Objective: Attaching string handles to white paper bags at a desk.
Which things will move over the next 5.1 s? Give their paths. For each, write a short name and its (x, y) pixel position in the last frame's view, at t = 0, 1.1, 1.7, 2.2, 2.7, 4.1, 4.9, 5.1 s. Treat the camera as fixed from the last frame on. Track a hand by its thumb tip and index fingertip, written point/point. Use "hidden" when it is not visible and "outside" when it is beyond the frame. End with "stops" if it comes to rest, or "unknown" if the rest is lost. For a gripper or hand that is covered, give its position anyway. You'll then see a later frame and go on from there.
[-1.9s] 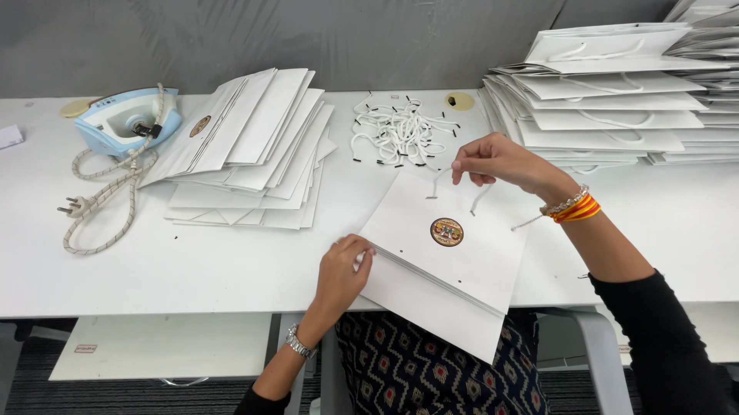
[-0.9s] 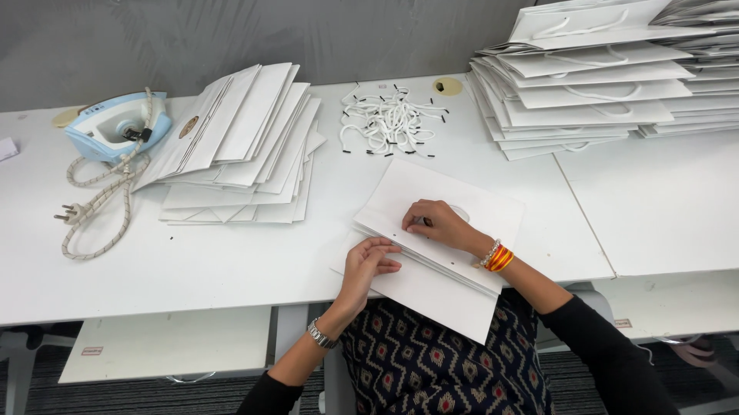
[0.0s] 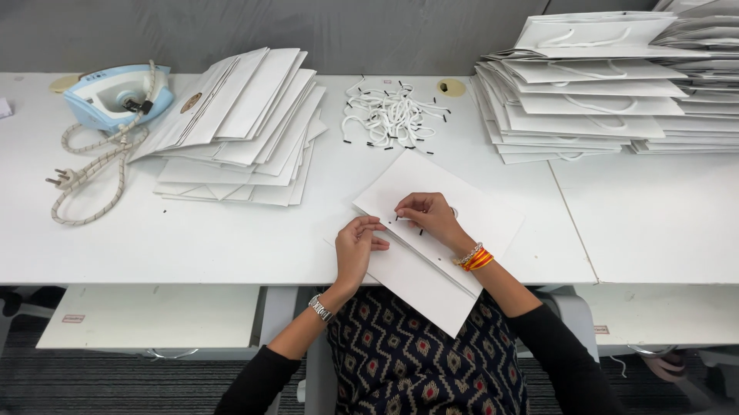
white paper bag with round logo: (425, 242) (424, 234) (426, 231) (422, 232) (418, 225) stops
white string handle with black tips: (411, 219) (407, 206) (416, 201) (449, 190) (499, 176) (414, 199) stops
left hand: (368, 228)/(379, 221) (396, 213)/(396, 221) (398, 216)/(395, 223) (403, 224)/(394, 226) (388, 208)/(383, 193) (411, 230)/(421, 234) stops
right hand: (399, 211)/(396, 212) (402, 205)/(397, 202) (414, 196)/(417, 195) (451, 166)/(453, 164) (611, 149)/(607, 155) (426, 225)/(423, 220) (425, 226)/(423, 224) (425, 229)/(424, 227)

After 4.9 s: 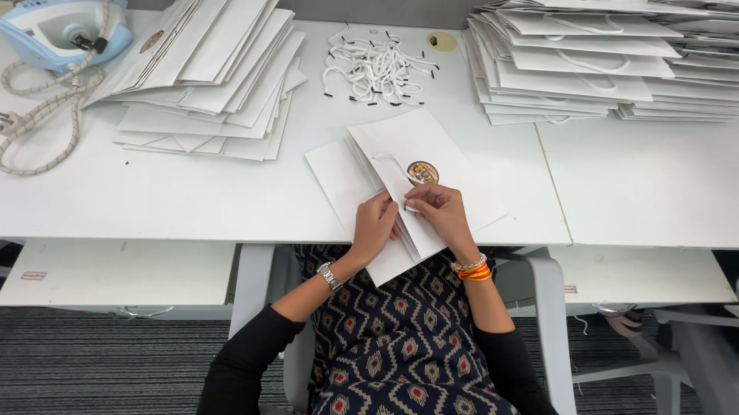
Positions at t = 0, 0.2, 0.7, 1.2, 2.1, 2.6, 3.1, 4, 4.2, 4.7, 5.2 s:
white string handle with black tips: (403, 171) (403, 171) (405, 174) (404, 173) (405, 174) (406, 175) (422, 179) (428, 187) (429, 195) (464, 178) (473, 181)
left hand: (395, 201)/(405, 205) (393, 206)/(405, 201) (403, 210)/(408, 207) (406, 208)/(406, 214) (402, 211)/(398, 216) (401, 212)/(392, 224) (392, 197)/(402, 207) (395, 196)/(402, 209) (395, 198)/(403, 211) (397, 199)/(404, 213) (412, 210)/(371, 171)
right hand: (410, 198)/(407, 196) (409, 201)/(408, 199) (412, 200)/(415, 202) (412, 200)/(412, 203) (408, 205)/(409, 209) (411, 202)/(410, 204) (440, 182)/(436, 185) (453, 181)/(442, 191) (450, 189)/(452, 192) (459, 193)/(498, 173) (473, 195)/(500, 182)

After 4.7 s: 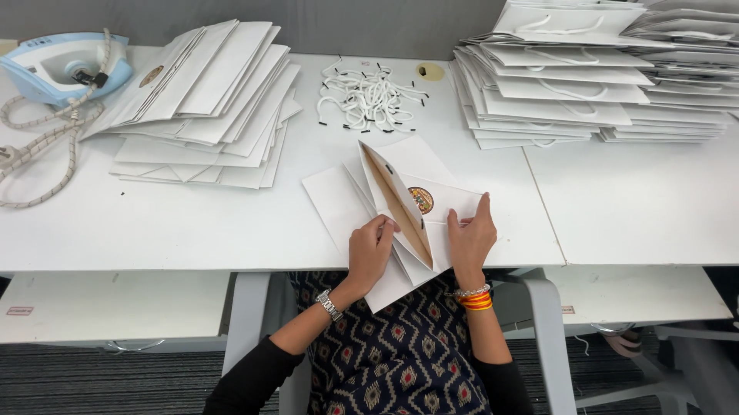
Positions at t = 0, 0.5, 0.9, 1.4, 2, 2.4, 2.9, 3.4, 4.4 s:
white paper bag with round logo: (402, 219) (408, 220) (406, 223) (380, 212) (399, 216) (395, 228) (394, 228) (390, 228) (378, 235)
white string handle with black tips: (453, 198) (463, 201) (461, 205) (404, 221) (311, 246) stops
left hand: (390, 220)/(397, 233) (404, 230)/(364, 193) (400, 221)/(382, 202) (395, 212)/(401, 186) (400, 256)/(417, 216) (374, 228)/(380, 232) (371, 235)/(369, 248) (384, 234)/(380, 227) (349, 189)/(375, 200)
right hand: (450, 212)/(487, 192) (464, 213)/(489, 200) (461, 215)/(477, 214) (402, 258)/(414, 246) (455, 220)/(463, 200) (427, 239)/(429, 235) (433, 229)/(439, 244) (427, 233)/(431, 248) (406, 149)/(404, 134)

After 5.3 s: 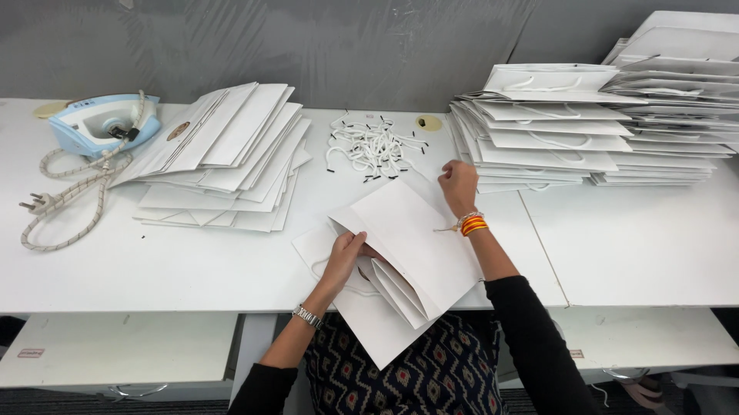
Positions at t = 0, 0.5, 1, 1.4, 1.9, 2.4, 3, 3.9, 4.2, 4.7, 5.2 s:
white string handle with black tips: (446, 173) (523, 218) (416, 276) (413, 274) (412, 274) (412, 270) (411, 266) (414, 246) (436, 234) (443, 233) (449, 246)
left hand: (364, 232)/(374, 241) (367, 238)/(361, 217) (360, 234)/(370, 230) (361, 236)/(371, 230) (359, 237)/(371, 236) (367, 242)/(374, 233) (371, 239)/(376, 233) (371, 240)/(375, 248) (403, 266)/(384, 261) (380, 253)/(369, 237) (377, 248)/(374, 242)
right hand: (445, 175)/(444, 170) (472, 134)/(473, 128) (375, 234)/(365, 224) (372, 236)/(370, 219) (371, 238)/(367, 219) (375, 235)/(372, 220) (380, 233)/(377, 229) (402, 219)/(401, 216) (435, 217)/(435, 215) (475, 232)/(474, 232) (484, 248)/(481, 249)

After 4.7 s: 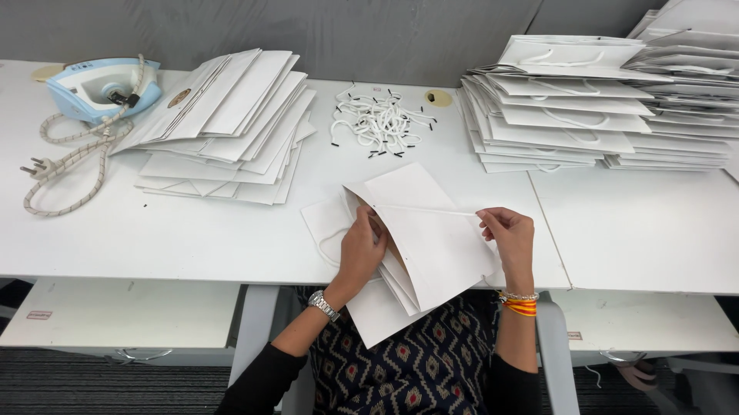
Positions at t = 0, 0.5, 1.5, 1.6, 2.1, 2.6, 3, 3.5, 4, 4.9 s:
white string handle with black tips: (450, 212) (456, 225) (442, 238) (440, 240) (438, 238) (437, 238) (437, 240) (489, 223) (416, 230) (409, 228)
left hand: (385, 230)/(375, 214) (383, 225)/(380, 219) (377, 208)/(375, 214) (379, 207)/(376, 217) (381, 208)/(377, 214) (379, 208)/(372, 196) (373, 204)/(374, 225) (400, 244)/(386, 229) (392, 258)/(402, 249) (396, 257)/(392, 248)
right hand: (484, 212)/(483, 212) (492, 228)/(489, 229) (474, 235)/(465, 233) (466, 238)/(457, 236) (462, 239)/(453, 238) (463, 240)/(453, 238) (465, 240)/(457, 237) (561, 244)/(561, 236) (416, 243)/(409, 226) (410, 253)/(413, 232)

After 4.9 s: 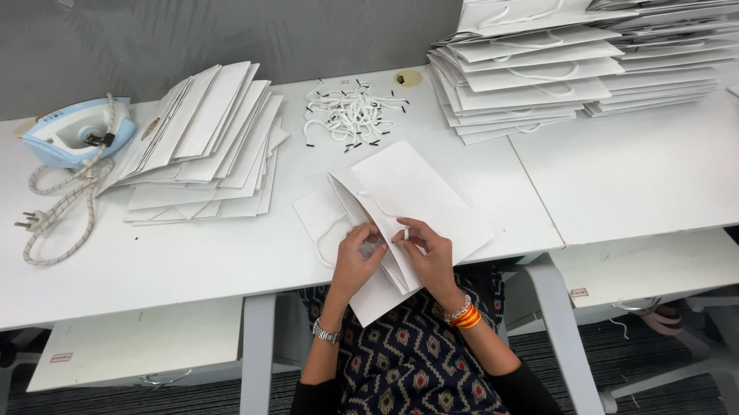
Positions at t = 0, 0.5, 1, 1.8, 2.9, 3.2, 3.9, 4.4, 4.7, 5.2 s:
white paper bag with round logo: (390, 228) (386, 227) (386, 231) (388, 233) (548, 15) outside (537, 1) (544, 3) (554, 13) (554, 18)
white string handle with black tips: (321, 247) (321, 247) (321, 247) (321, 247) (539, 5) outside outside outside (548, 2) (540, 3)
white string handle with black tips: (390, 216) (385, 216) (400, 215) (393, 208) outside outside outside outside outside outside
left hand: (387, 246)/(381, 237) (383, 250)/(381, 251) (390, 247)/(379, 257) (385, 241)/(363, 212) (311, 242)/(316, 228) (324, 242)/(328, 230) (332, 245)/(340, 235) (317, 244)/(324, 233) (303, 245)/(311, 235) (314, 254)/(323, 243)
right hand: (399, 240)/(398, 218) (397, 237)/(393, 218) (418, 225)/(413, 218) (455, 228)/(479, 209) (562, 37)/(563, 42) (530, 10)/(517, 20) (531, 19)/(517, 22) (547, 20)/(556, 18) (568, 11)/(592, 4) (363, 145)/(353, 138)

